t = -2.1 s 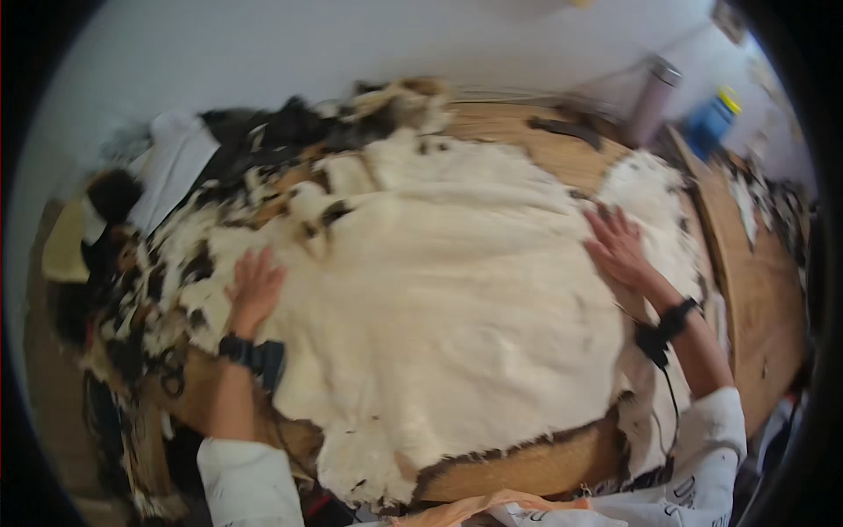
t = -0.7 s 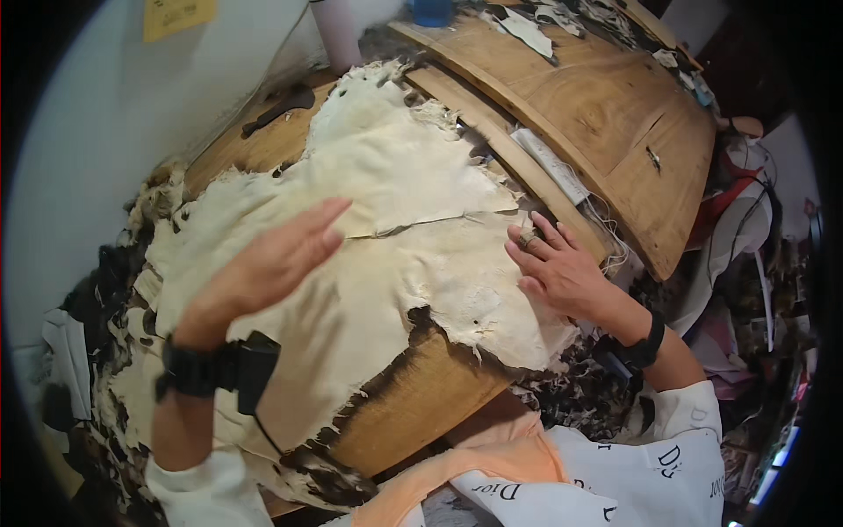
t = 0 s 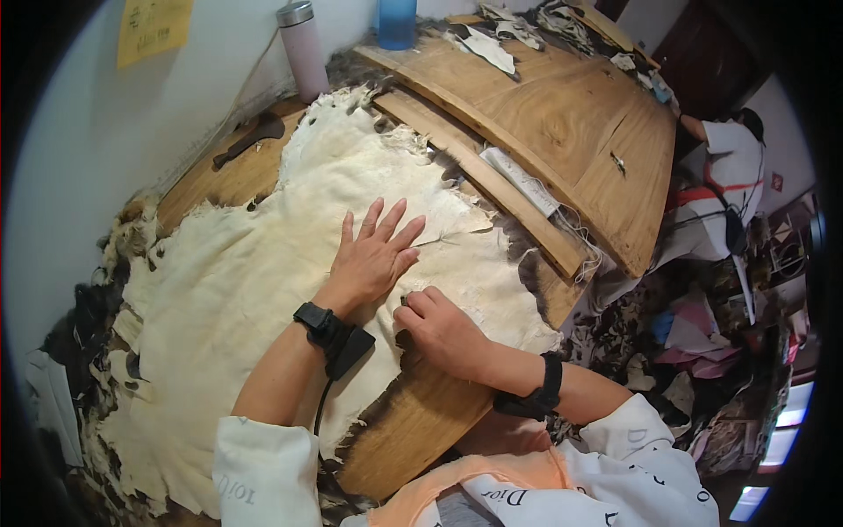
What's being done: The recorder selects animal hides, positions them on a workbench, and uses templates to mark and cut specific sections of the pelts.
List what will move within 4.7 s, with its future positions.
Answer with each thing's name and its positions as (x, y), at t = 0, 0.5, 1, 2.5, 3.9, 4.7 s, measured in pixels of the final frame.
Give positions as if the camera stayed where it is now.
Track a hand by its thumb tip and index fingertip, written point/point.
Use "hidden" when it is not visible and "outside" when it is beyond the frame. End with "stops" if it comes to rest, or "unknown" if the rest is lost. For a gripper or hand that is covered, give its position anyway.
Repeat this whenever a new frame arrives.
dark-furred hide with cream underside: (270, 290) (288, 282) (269, 290) (282, 279) (229, 424) (227, 453)
left hand: (412, 254)/(418, 221) (414, 249)/(423, 219) (414, 247)/(420, 214) (448, 271)/(431, 223) (271, 522)/(274, 525) outside
right hand: (414, 329)/(403, 318) (426, 355)/(418, 346) (428, 361)/(427, 348) (484, 230)/(492, 226) (226, 401)/(196, 396) (194, 450)/(174, 445)

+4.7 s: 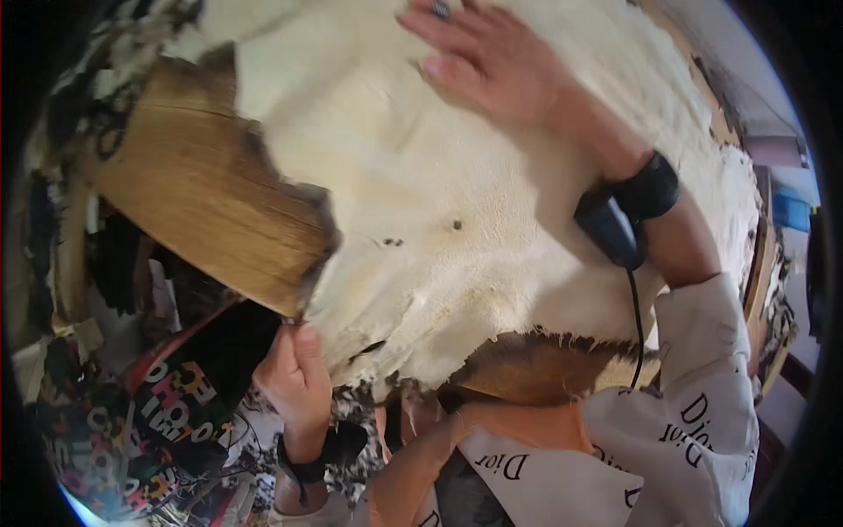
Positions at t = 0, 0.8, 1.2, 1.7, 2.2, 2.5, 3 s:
dark-furred hide with cream underside: (468, 138) (481, 117) (499, 105) (501, 136) (538, 122) stops
left hand: (300, 331)/(297, 340) (307, 201)/(318, 194) outside/(229, 28) outside/(229, 8) (338, 83)/(359, 32) (328, 6)/outside (394, 68)/(417, 22)
right hand: (430, 68)/(411, 26) (464, 78)/(441, 24) (574, 98)/(578, 53) (583, 107)/(579, 67) (561, 103)/(564, 70) (682, 204)/(697, 182) (667, 226)/(687, 210)

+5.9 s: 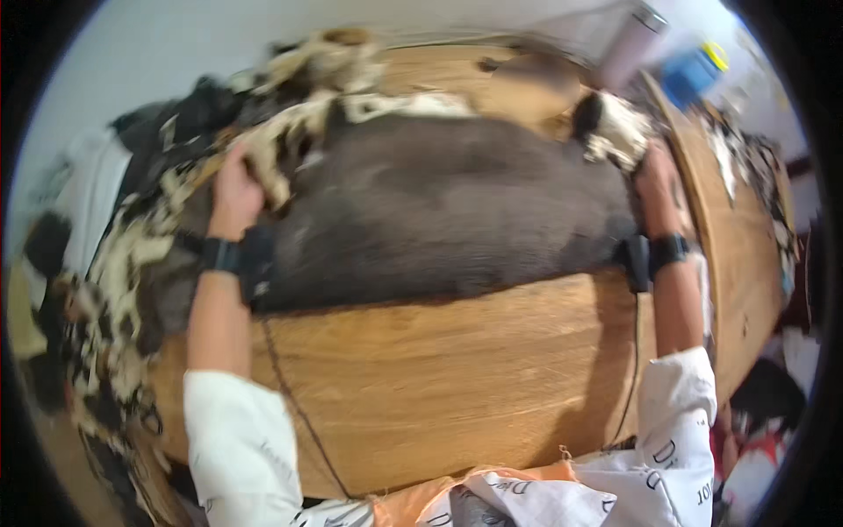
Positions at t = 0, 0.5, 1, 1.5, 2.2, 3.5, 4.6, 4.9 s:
dark-furred hide with cream underside: (435, 211) (366, 216) (387, 198) (375, 181) (394, 180) stops
left hand: (259, 162)/(257, 136) (147, 361)/(130, 341) (154, 311)/(150, 301) (139, 275)/(138, 269) (152, 286)/(135, 263) (170, 279)/(171, 240) (492, 278)/(479, 202) (454, 215)/(437, 158)
right hand: (635, 129)/(631, 126) (605, 107)/(603, 100) (293, 173)/(279, 154) (325, 109)/(328, 96) (300, 270)/(279, 245) (645, 232)/(656, 202) (583, 242)/(595, 187) (616, 181)/(619, 148)

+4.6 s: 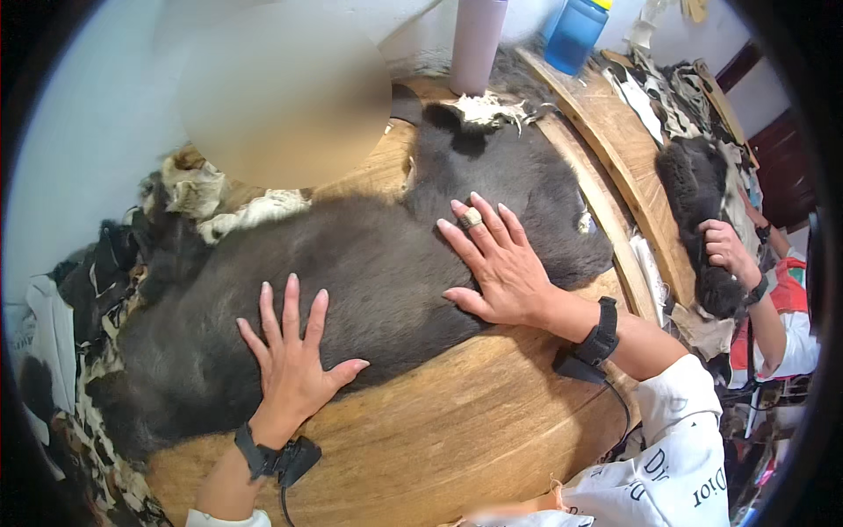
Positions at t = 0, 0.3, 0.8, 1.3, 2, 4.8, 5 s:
dark-furred hide with cream underside: (349, 283) (349, 283) (328, 294) (308, 272) (351, 350) (355, 409) (355, 409)
white and yellow paper template: (47, 343) (47, 343) (47, 343) (47, 343) (47, 343) (296, 246) (324, 302)
left hand: (363, 360)/(324, 293) (304, 315)/(273, 266) (185, 259)/(182, 259) (71, 309)/(70, 304) outside (154, 443)/(135, 410) (228, 452)/(232, 415)
right hand: (450, 291)/(449, 223) (478, 202)/(467, 165) (507, 110)/(501, 97) (651, 80)/(652, 76) (675, 443)/(669, 431) (415, 263)/(335, 309) (494, 286)/(441, 321)

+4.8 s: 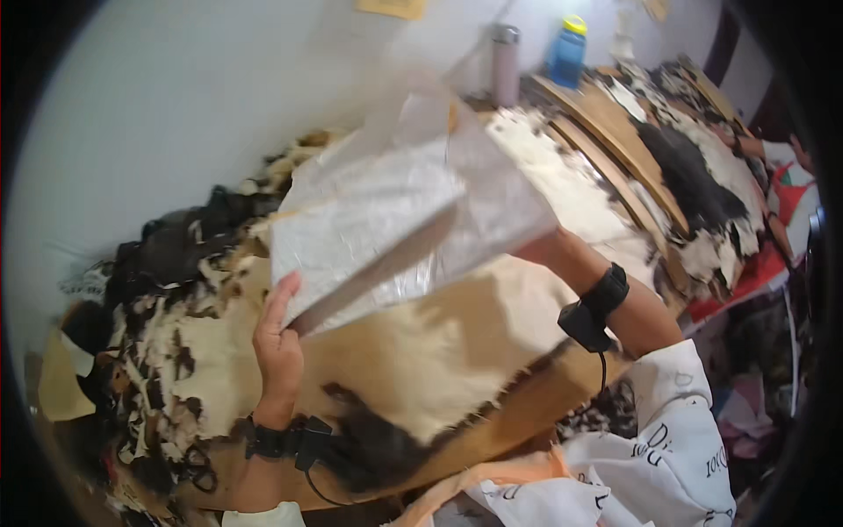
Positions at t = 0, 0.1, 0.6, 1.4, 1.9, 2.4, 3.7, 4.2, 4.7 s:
white and yellow paper template: (402, 217) (434, 263) (431, 268) (404, 298) (406, 297) (401, 296) (450, 207) (440, 223) (424, 222)
left hand: (275, 320)/(277, 274) (341, 350)/(358, 309) (402, 301)/(403, 274) (263, 380)/(264, 382) (268, 379)/(269, 384) (274, 379)/(274, 382) (279, 317)/(274, 310) (303, 324)/(297, 315) (304, 330)/(297, 321)
right hand: (508, 175)/(462, 207) (552, 208)/(521, 236) (535, 276)/(533, 253) (596, 242)/(591, 227) (591, 247)/(587, 233) (593, 246)/(589, 231) (566, 169)/(567, 158) (571, 180)/(564, 158) (472, 236)/(459, 197)

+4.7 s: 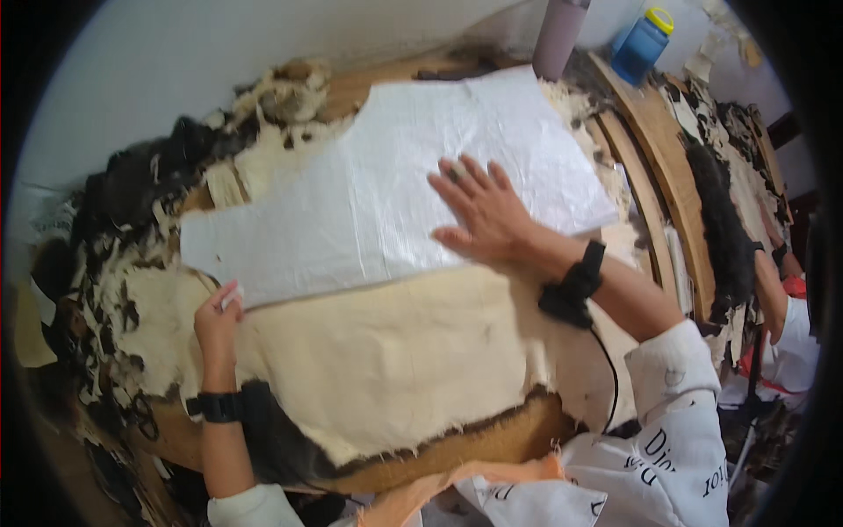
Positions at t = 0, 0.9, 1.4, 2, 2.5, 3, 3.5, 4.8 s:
white and yellow paper template: (395, 191) (443, 172) (448, 181) (459, 178) (540, 238) (507, 348) (474, 296) (472, 286)
left hand: (237, 298)/(234, 284) (409, 144)/(419, 135) (411, 232)/(411, 225) (401, 220)/(400, 221) (427, 382)/(426, 372) (452, 506)/(461, 500) (359, 249)/(351, 226) (401, 279)/(387, 244)
right hand: (442, 231)/(440, 175) (442, 239)/(443, 185) (457, 252)/(449, 232) (559, 243)/(563, 204) (678, 256)/(679, 236) (695, 342)/(698, 323) (601, 276)/(602, 242) (602, 274)/(606, 275)

